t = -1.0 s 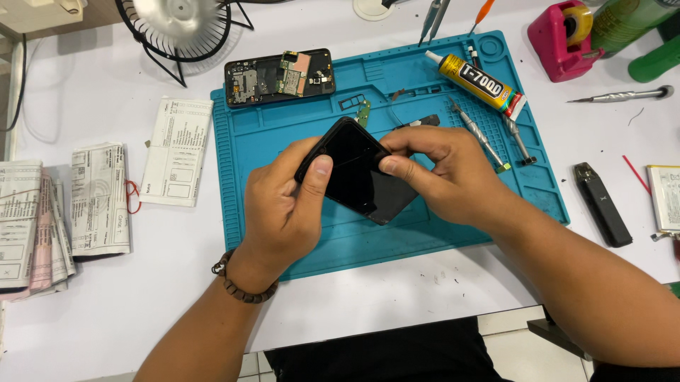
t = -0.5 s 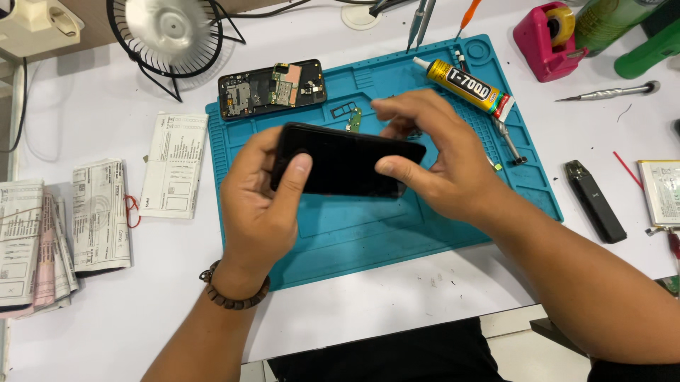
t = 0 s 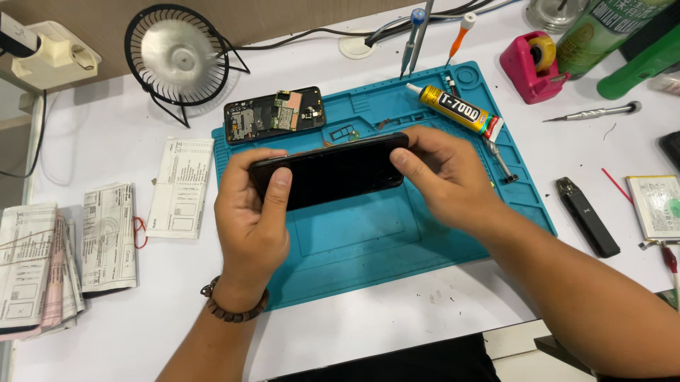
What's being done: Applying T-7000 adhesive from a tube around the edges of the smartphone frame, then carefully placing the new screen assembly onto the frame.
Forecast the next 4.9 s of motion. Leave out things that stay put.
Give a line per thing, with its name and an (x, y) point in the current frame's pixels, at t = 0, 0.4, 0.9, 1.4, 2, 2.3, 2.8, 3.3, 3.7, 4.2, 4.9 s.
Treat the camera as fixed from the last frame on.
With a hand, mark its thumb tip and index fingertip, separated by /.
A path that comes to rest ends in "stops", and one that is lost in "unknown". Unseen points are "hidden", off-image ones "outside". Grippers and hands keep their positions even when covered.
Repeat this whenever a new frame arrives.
black smartphone screen assembly: (330, 171) (338, 176) (341, 177) (346, 180) (346, 176) (362, 155) (355, 147) (354, 150) (349, 152) (347, 162) (343, 175)
left hand: (276, 170)/(278, 153) (283, 176)/(288, 161) (291, 176)/(295, 164) (288, 175)/(299, 170) (280, 177)/(297, 167) (303, 181)/(308, 155) (295, 175)/(300, 154) (295, 177)/(298, 150) (290, 175)/(294, 151) (281, 171)/(290, 154) (275, 171)/(291, 170)
right hand: (395, 146)/(382, 154) (399, 144)/(384, 156) (399, 149)/(389, 155) (403, 149)/(395, 158) (404, 142)/(394, 150) (425, 121)/(413, 129) (402, 140)/(397, 119) (401, 145)/(396, 120) (401, 143)/(394, 124) (400, 145)/(390, 132) (401, 143)/(386, 145)

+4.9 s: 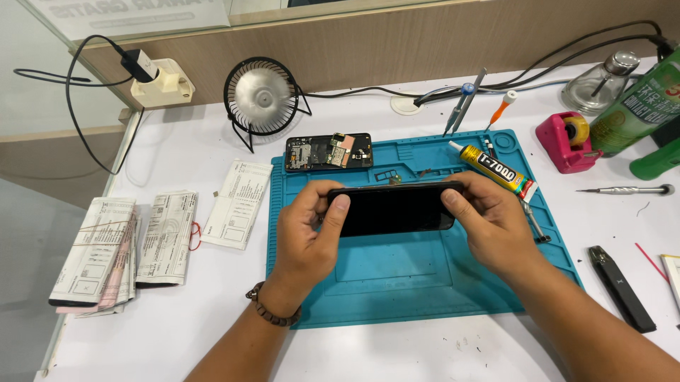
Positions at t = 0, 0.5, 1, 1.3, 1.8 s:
left hand: (339, 197)/(350, 198) (339, 199)/(351, 199) (354, 205)/(350, 186) (352, 201)/(350, 183) (361, 210)/(353, 178)
right hand: (447, 189)/(432, 190) (447, 191)/(434, 192) (450, 179)/(433, 190) (434, 204)/(423, 189) (432, 210)/(424, 186)

